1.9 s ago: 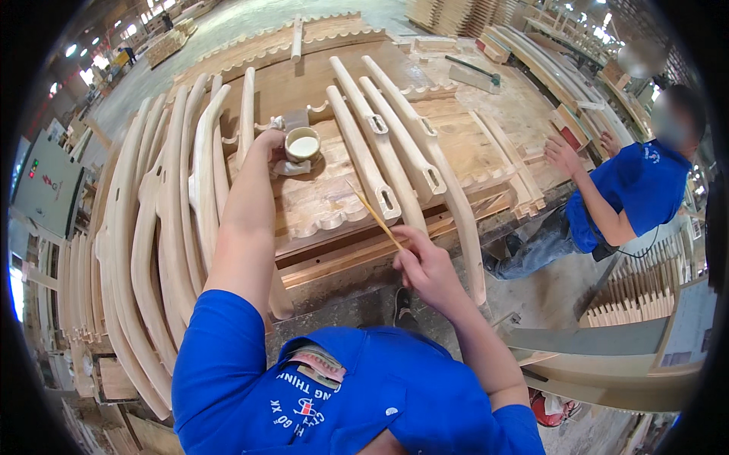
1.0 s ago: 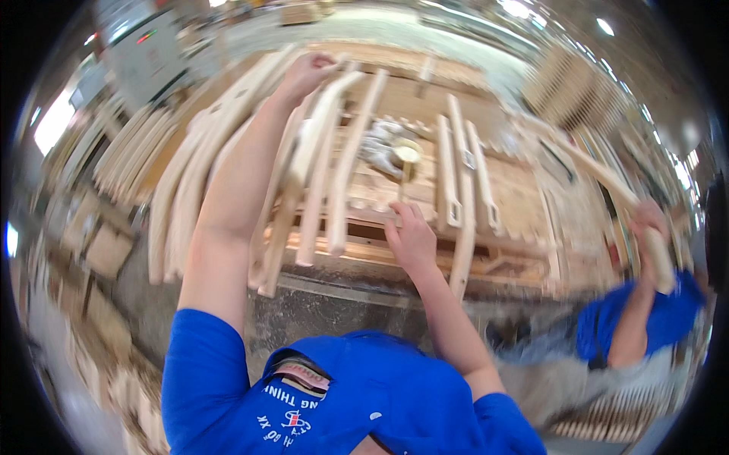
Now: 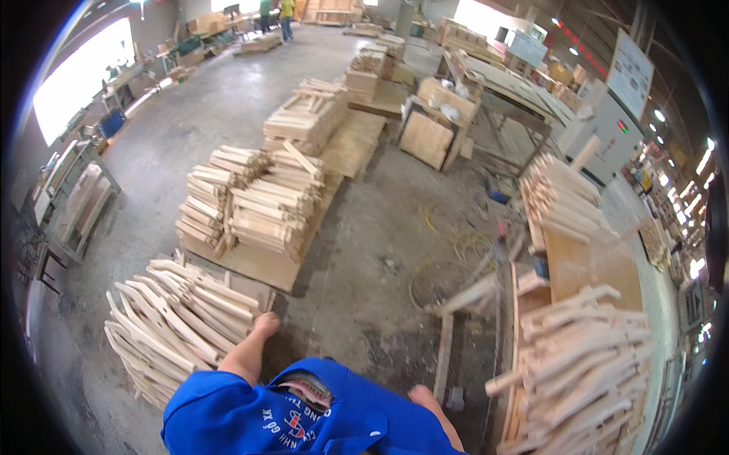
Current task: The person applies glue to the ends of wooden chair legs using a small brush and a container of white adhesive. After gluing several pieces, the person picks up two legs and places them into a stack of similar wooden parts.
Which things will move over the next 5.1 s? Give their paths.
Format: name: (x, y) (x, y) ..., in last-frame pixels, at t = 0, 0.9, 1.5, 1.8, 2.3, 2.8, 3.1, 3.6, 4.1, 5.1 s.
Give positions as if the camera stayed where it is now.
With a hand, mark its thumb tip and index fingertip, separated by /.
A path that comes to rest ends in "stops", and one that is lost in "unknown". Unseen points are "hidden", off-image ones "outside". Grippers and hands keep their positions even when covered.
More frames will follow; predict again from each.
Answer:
left hand: (262, 318)/(261, 320) (299, 205)/(295, 209) (343, 118)/(340, 121) (342, 124)/(337, 125) (334, 96)/(332, 100) (331, 91)/(327, 92) (318, 90)/(315, 91) (280, 81)/(281, 77) (287, 88)/(282, 86) (301, 70)/(293, 77)
right hand: (386, 381)/(388, 384) (412, 204)/(413, 207) (421, 192)/(421, 194) (425, 136)/(424, 137) (403, 119)/(403, 122) (373, 89)/(373, 90) (365, 90)/(365, 91) (335, 85)/(334, 85) (317, 79)/(319, 81) (307, 72)/(304, 77)

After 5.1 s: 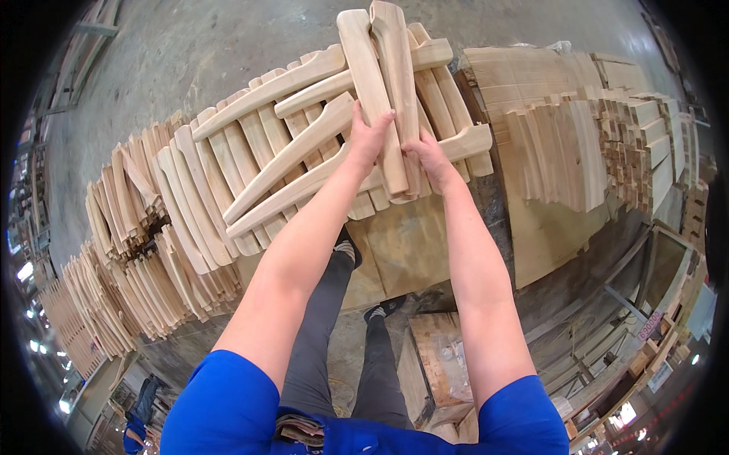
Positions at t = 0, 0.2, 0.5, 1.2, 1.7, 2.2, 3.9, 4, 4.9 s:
short wooden chair part: (372, 100) (371, 106) (341, 235) (287, 303) (293, 300) (293, 309) (253, 452) (251, 453) (193, 417)
short wooden chair part: (374, 114) (370, 119) (337, 255) (276, 310) (285, 307) (284, 315) outside outside (198, 422)
short wooden chair part: (399, 97) (408, 104) (408, 246) (358, 298) (348, 293) (335, 296) (254, 403) (245, 405) (177, 416)
short wooden chair part: (388, 97) (395, 103) (399, 209) (364, 266) (365, 266) (354, 263) (308, 314) (297, 316) (209, 359)
left hand: (393, 111)/(363, 100) (399, 126)/(384, 112) (355, 293)/(344, 245) (306, 351)/(278, 335) (305, 338)/(284, 320) (304, 346)/(287, 327) outside outside (188, 421)/(193, 416)
right hand: (405, 140)/(400, 129) (413, 144)/(400, 144) (410, 304)/(400, 271) (366, 344)/(386, 321) (362, 327)/(375, 310) (354, 328)/(364, 312) (272, 406)/(283, 403) (262, 407)/(272, 402) (184, 403)/(173, 398)

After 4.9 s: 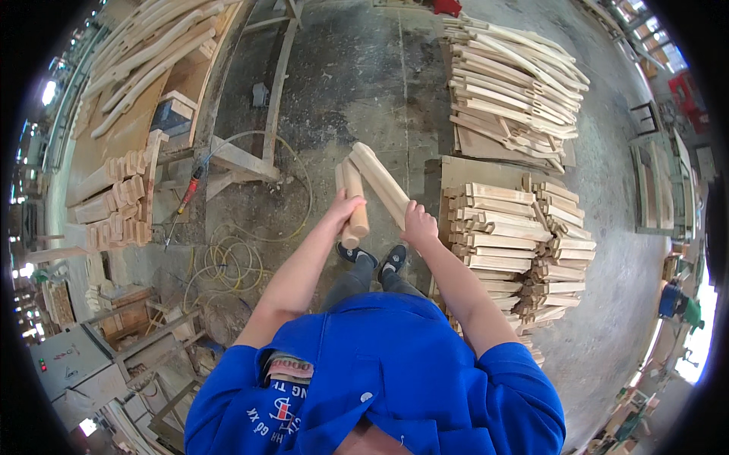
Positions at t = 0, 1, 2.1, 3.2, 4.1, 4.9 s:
short wooden chair part: (355, 199) (355, 213) (290, 247) (124, 125) stops
short wooden chair part: (344, 207) (351, 224) (290, 256) (124, 135) stops
short wooden chair part: (385, 184) (354, 166) (390, 85) (122, 113) stops
short wooden chair part: (376, 189) (369, 200) (338, 233) (338, 233) (338, 233) (356, 220)
left hand: (366, 206)/(354, 191) (365, 201)/(346, 207) (292, 246)/(272, 249) (178, 134)/(159, 164) (420, 193)/(417, 205) (420, 200)/(418, 204)
right hand: (403, 237)/(416, 211) (399, 188)/(386, 160) (434, 110)/(422, 98) (222, 94)/(217, 99) (334, 199)/(330, 195) (372, 206)/(371, 202)

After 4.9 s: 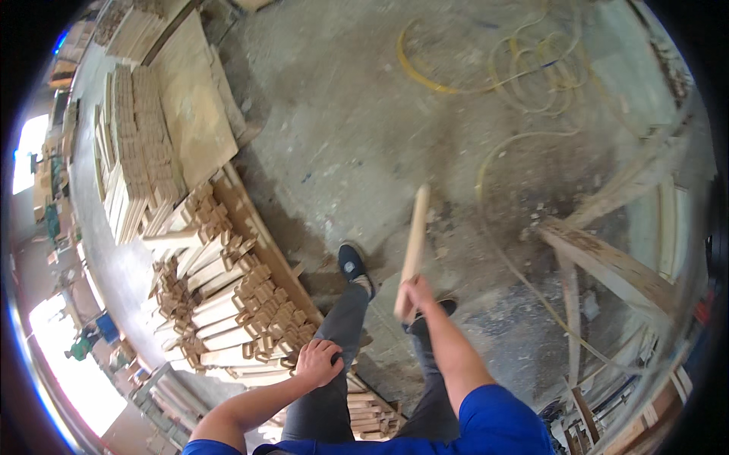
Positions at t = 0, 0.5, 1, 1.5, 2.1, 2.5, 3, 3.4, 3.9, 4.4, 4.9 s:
short wooden chair part: (413, 250) (445, 445) hidden hidden hidden hidden hidden hidden hidden hidden hidden
left hand: (341, 361)/(340, 350) (372, 381)/(390, 358) unknown
right hand: (403, 281)/(408, 278) (461, 452)/(453, 436) unknown

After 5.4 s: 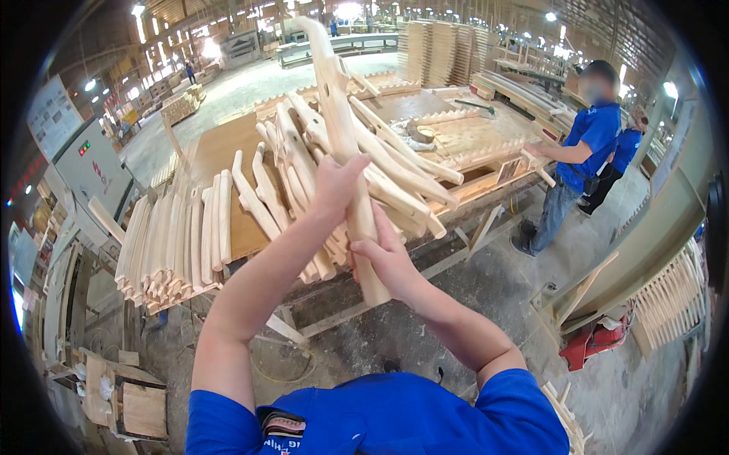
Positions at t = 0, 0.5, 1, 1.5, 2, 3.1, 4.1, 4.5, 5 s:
long curved wooden chair leg: (343, 142) (455, 111) (411, 127) (401, 138) (374, 133) (374, 133) hidden hidden hidden
pair of long curved wooden chair legs: (265, 207) (265, 207) (265, 207) (277, 214) (255, 255) (391, 151) hidden hidden hidden
left hand: (370, 155)/(360, 159) (325, 185)/(314, 175) (276, 277)/(277, 278) (307, 242)/(299, 242) (269, 315)/(269, 309) (389, 234)/(385, 218) outside outside outside
right hand: (354, 248)/(364, 199) (483, 193)/(476, 162) (437, 157)/(430, 161) (436, 177)/(436, 165) (260, 293)/(266, 284) (409, 160)/(408, 158) (221, 366)/(212, 354) (165, 400)/(160, 392) (161, 423)/(161, 426)

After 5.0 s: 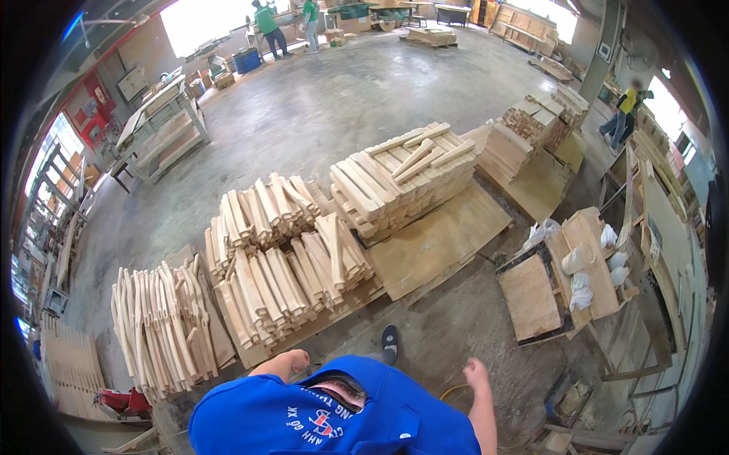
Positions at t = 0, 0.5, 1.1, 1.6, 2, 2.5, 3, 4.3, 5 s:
thin plywood sheet: (424, 250) (424, 250) (424, 250) (424, 250) (424, 250) (424, 250) (420, 251) (455, 222) (460, 245)
left hand: (315, 363)/(313, 360) (406, 245)/(404, 242) (408, 240)/(402, 241) (408, 205)/(404, 206) (388, 173)/(385, 173) (384, 157)/(379, 146) (410, 177)/(404, 161) stops
right hand: (466, 368)/(469, 357) (476, 359)/(474, 359) (521, 208)/(519, 207) (476, 249)/(473, 251) (463, 218)/(463, 220) (413, 176)/(412, 180) (455, 237)/(461, 237) (476, 193)/(478, 196) (429, 265)/(426, 268)

